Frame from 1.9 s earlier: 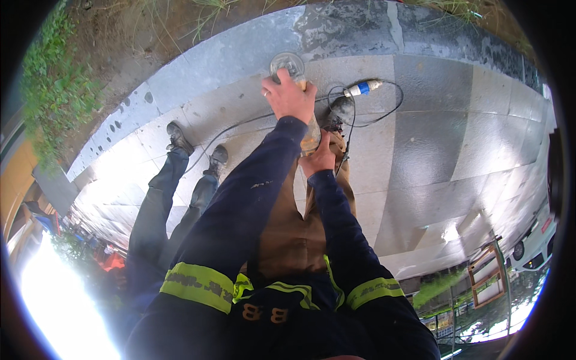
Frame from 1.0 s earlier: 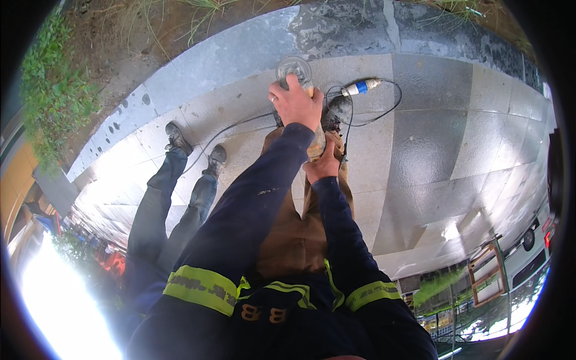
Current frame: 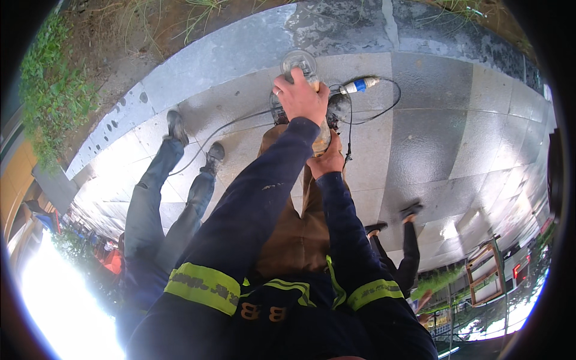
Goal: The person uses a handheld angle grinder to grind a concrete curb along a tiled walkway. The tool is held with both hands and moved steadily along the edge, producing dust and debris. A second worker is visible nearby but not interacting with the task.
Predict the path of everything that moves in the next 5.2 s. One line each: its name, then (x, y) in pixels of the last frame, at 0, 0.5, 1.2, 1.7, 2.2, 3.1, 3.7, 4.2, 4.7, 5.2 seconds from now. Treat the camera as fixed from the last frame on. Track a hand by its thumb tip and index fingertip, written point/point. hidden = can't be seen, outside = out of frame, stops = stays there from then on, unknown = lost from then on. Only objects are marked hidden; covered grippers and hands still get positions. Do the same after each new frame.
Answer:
corded angle grinder: (311, 97) (304, 95) (319, 101) (318, 103) (325, 101) (345, 96) (345, 98) (356, 96) (350, 96) (341, 100)
left hand: (320, 87)/(298, 75) (313, 85)/(290, 75) (330, 91)/(307, 78) (329, 93)/(306, 80) (336, 93)/(313, 80) (358, 88)/(339, 72) (358, 92)/(339, 76) (370, 89)/(353, 71) (363, 90)/(344, 72) (353, 91)/(331, 75)
right hand: (313, 153)/(330, 129) (313, 152)/(327, 128) (321, 156)/(337, 135) (315, 156)/(336, 136) (320, 153)/(341, 134) (329, 144)/(356, 130) (329, 147)/(356, 133) (338, 143)/(366, 130) (333, 146)/(360, 132) (330, 149)/(355, 131)

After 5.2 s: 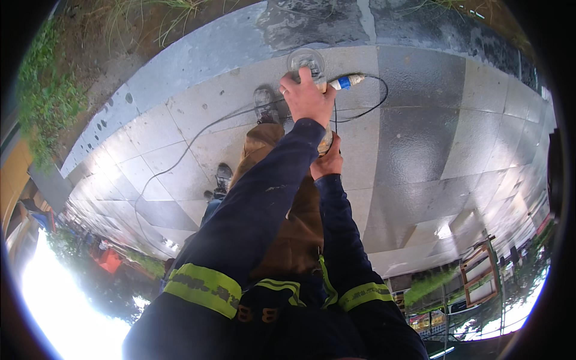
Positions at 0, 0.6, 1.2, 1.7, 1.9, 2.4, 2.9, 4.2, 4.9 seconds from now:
corded angle grinder: (316, 96) (313, 96) (312, 94) (311, 96) (317, 93) (305, 95) (298, 100) (306, 96) (322, 94)
left hand: (327, 87)/(304, 71) (325, 87)/(302, 73) (322, 87)/(300, 72) (325, 89)/(304, 73) (327, 86)/(305, 70) (318, 86)/(295, 72) (307, 89)/(284, 77) (317, 88)/(294, 74) (335, 84)/(312, 69)
right hand: (306, 147)/(333, 129) (301, 147)/(330, 131) (299, 146)/(328, 130) (299, 147)/(329, 131) (300, 144)/(331, 129) (293, 146)/(324, 128) (294, 154)/(318, 134) (296, 148)/(325, 131) (312, 146)/(338, 130)

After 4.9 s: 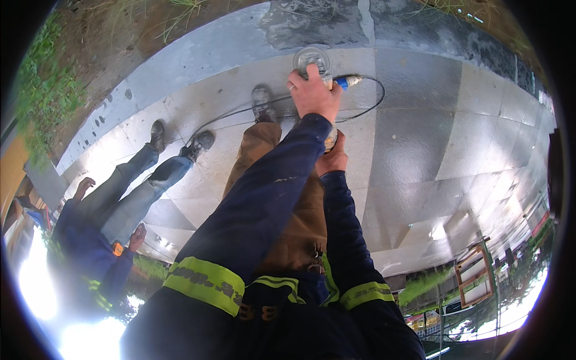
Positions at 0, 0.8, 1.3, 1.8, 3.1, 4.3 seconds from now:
left hand: (334, 85)/(312, 69) (337, 85)/(314, 71) (336, 86)/(313, 72) (338, 85)/(314, 72) (328, 82)/(304, 67) (323, 82)/(299, 68)

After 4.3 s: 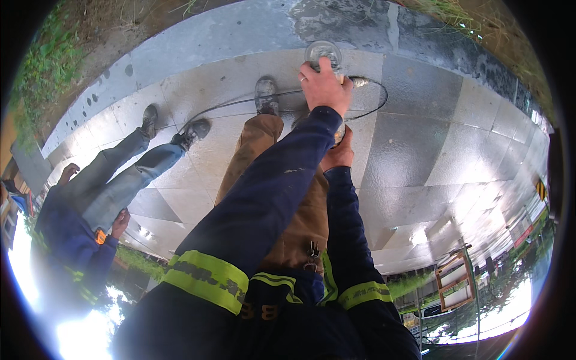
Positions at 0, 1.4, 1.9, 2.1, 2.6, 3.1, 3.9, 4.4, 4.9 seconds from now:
corded angle grinder: (331, 89) (348, 93) (349, 89) (347, 91) (348, 89) (346, 92) (324, 88) (315, 85) (321, 85)
left hand: (344, 80)/(323, 63) (364, 85)/(346, 67) (363, 82)/(346, 64) (364, 84)/(346, 66) (364, 84)/(346, 64) (361, 85)/(343, 66) (338, 79)/(314, 63) (329, 75)/(305, 57) (335, 77)/(312, 59)
right hand: (317, 139)/(343, 125) (332, 140)/(357, 130) (331, 135)/(356, 125) (333, 136)/(357, 127) (333, 137)/(357, 126) (331, 138)/(357, 127) (316, 138)/(341, 122) (301, 140)/(330, 123) (314, 140)/(335, 120)

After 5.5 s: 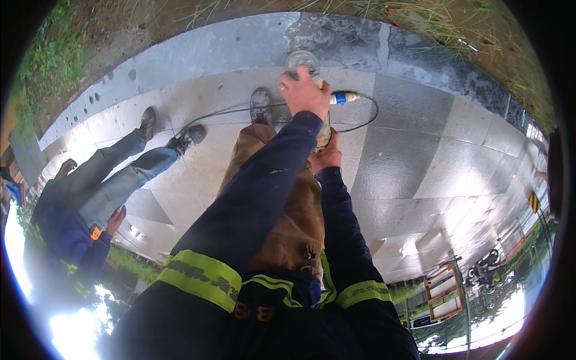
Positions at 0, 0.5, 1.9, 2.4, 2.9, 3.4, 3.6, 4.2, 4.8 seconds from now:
corded angle grinder: (313, 96) (319, 98) (315, 94) (305, 94) (310, 93) (307, 92) (306, 84) (300, 84) (309, 86)
left hand: (323, 86)/(302, 73) (331, 88)/(311, 74) (325, 82)/(305, 67) (316, 82)/(294, 69) (319, 80)/(299, 66) (317, 82)/(297, 67) (316, 76)/(295, 61) (312, 74)/(292, 59) (321, 76)/(301, 60)
right hand: (310, 149)/(330, 127) (312, 149)/(332, 130) (309, 148)/(329, 126) (303, 149)/(324, 126) (303, 146)/(324, 125) (299, 147)/(323, 126) (302, 141)/(323, 118) (296, 141)/(317, 117) (302, 143)/(324, 121)

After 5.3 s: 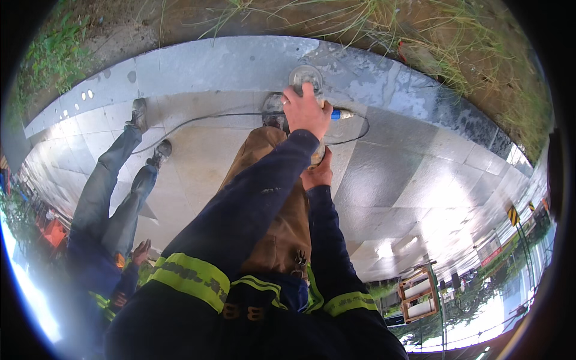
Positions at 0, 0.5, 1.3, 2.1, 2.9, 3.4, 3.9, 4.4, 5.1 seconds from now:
corded angle grinder: (311, 111) (312, 102) (312, 99) (316, 103) (321, 95) (322, 99) (314, 97) (328, 88) (326, 87)
left hand: (325, 104)/(308, 88) (326, 94)/(308, 76) (325, 89)/(304, 74) (331, 95)/(312, 78) (336, 86)/(319, 68) (337, 92)/(321, 74) (330, 88)/(312, 70) (342, 82)/(326, 64) (341, 77)/(324, 60)
right hand: (303, 164)/(325, 144) (303, 155)/(326, 135) (311, 154)/(329, 129) (305, 154)/(331, 136) (305, 144)/(334, 129) (305, 147)/(332, 133) (303, 151)/(327, 132) (309, 141)/(337, 126) (308, 137)/(338, 121)

